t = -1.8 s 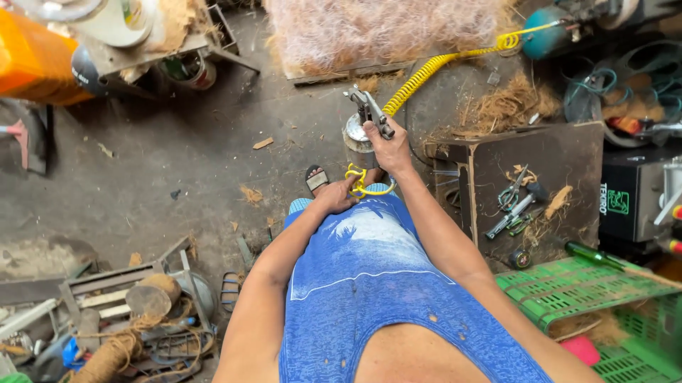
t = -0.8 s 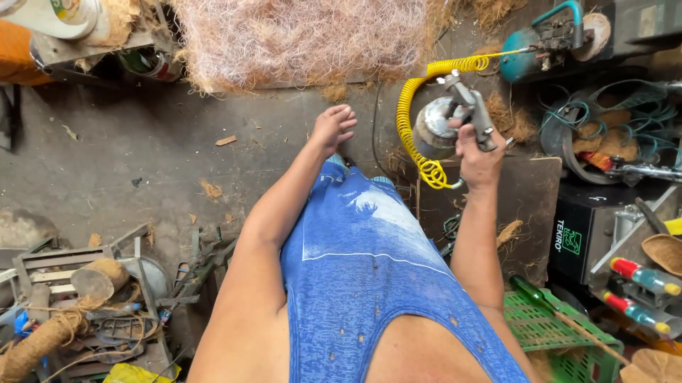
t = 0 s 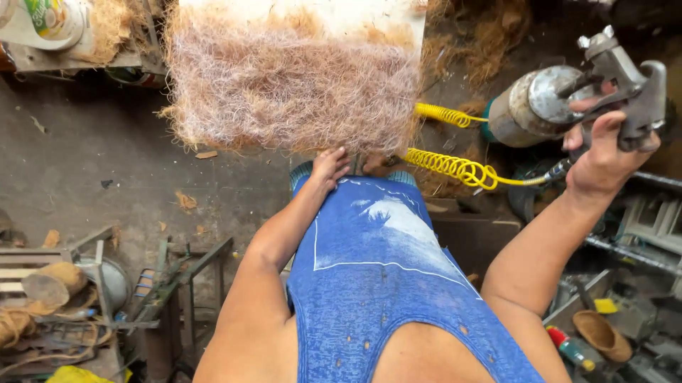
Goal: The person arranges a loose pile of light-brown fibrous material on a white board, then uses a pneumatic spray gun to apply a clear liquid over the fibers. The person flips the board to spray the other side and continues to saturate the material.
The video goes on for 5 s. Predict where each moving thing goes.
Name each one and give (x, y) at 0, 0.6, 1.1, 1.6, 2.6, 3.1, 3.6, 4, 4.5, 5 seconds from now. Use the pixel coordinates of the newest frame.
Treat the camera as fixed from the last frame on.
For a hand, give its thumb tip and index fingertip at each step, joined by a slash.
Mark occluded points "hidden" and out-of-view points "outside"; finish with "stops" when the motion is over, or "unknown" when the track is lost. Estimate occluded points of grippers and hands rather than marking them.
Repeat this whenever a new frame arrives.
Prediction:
metal pneumatic spray gun: (575, 101) outside hidden hidden outside hidden hidden hidden outside outside
yellow coiled air hose: (442, 163) (445, 75) (454, 18) outside outside outside outside outside stops
left hand: (344, 148)/(341, 150) (336, 169)/(338, 170) (403, 57)/(405, 58) (487, 5)/(486, 1) outside outside outside (494, 22)/(485, 18) outside (484, 36)/(477, 29)
right hand: (614, 105)/(600, 87) outside unknown

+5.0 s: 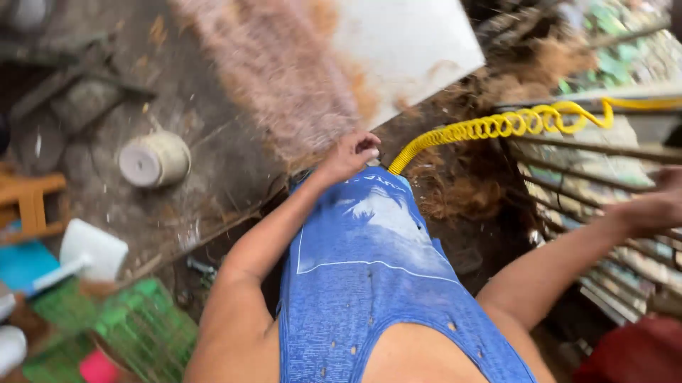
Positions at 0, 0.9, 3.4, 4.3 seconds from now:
metal pneumatic spray gun: (573, 59) (455, 131) hidden hidden
light-brown coconut fiber mat: (282, 69) (254, 52) (369, 24) (369, 24)
left hand: (376, 152)/(379, 144) outside/(171, 1) outside (249, 71)/(236, 31)
right hand: (674, 175)/(664, 182) (308, 168)/(320, 158) (430, 135)/(438, 134) (282, 158)/(302, 143)

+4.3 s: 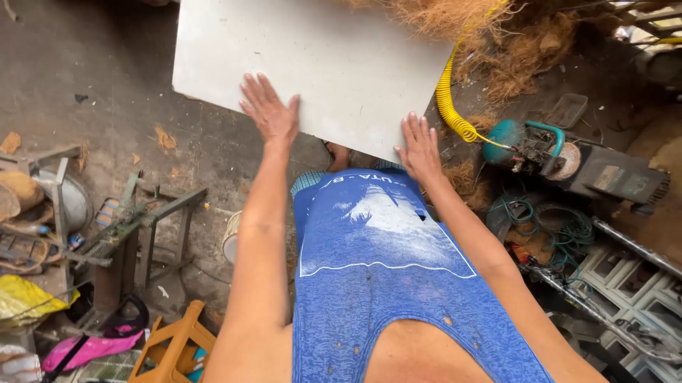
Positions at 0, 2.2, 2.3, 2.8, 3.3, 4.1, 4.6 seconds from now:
metal pneumatic spray gun: hidden hidden outside outside (558, 30) outside outside
yellow coiled air hose: (444, 96) outside outside (532, 59) (515, 71) (538, 52) (628, 5)
left hand: (302, 100)/(268, 75) (414, 89)/(371, 75) (415, 76)/(379, 75) (428, 36)/(418, 45) (430, 77)/(399, 49) (425, 76)/(393, 41) (435, 68)/(399, 32)
right hand: (393, 147)/(400, 121) outside outside outside/(594, 6) (553, 39)/(554, 23) (559, 18)/outside (578, 8)/outside

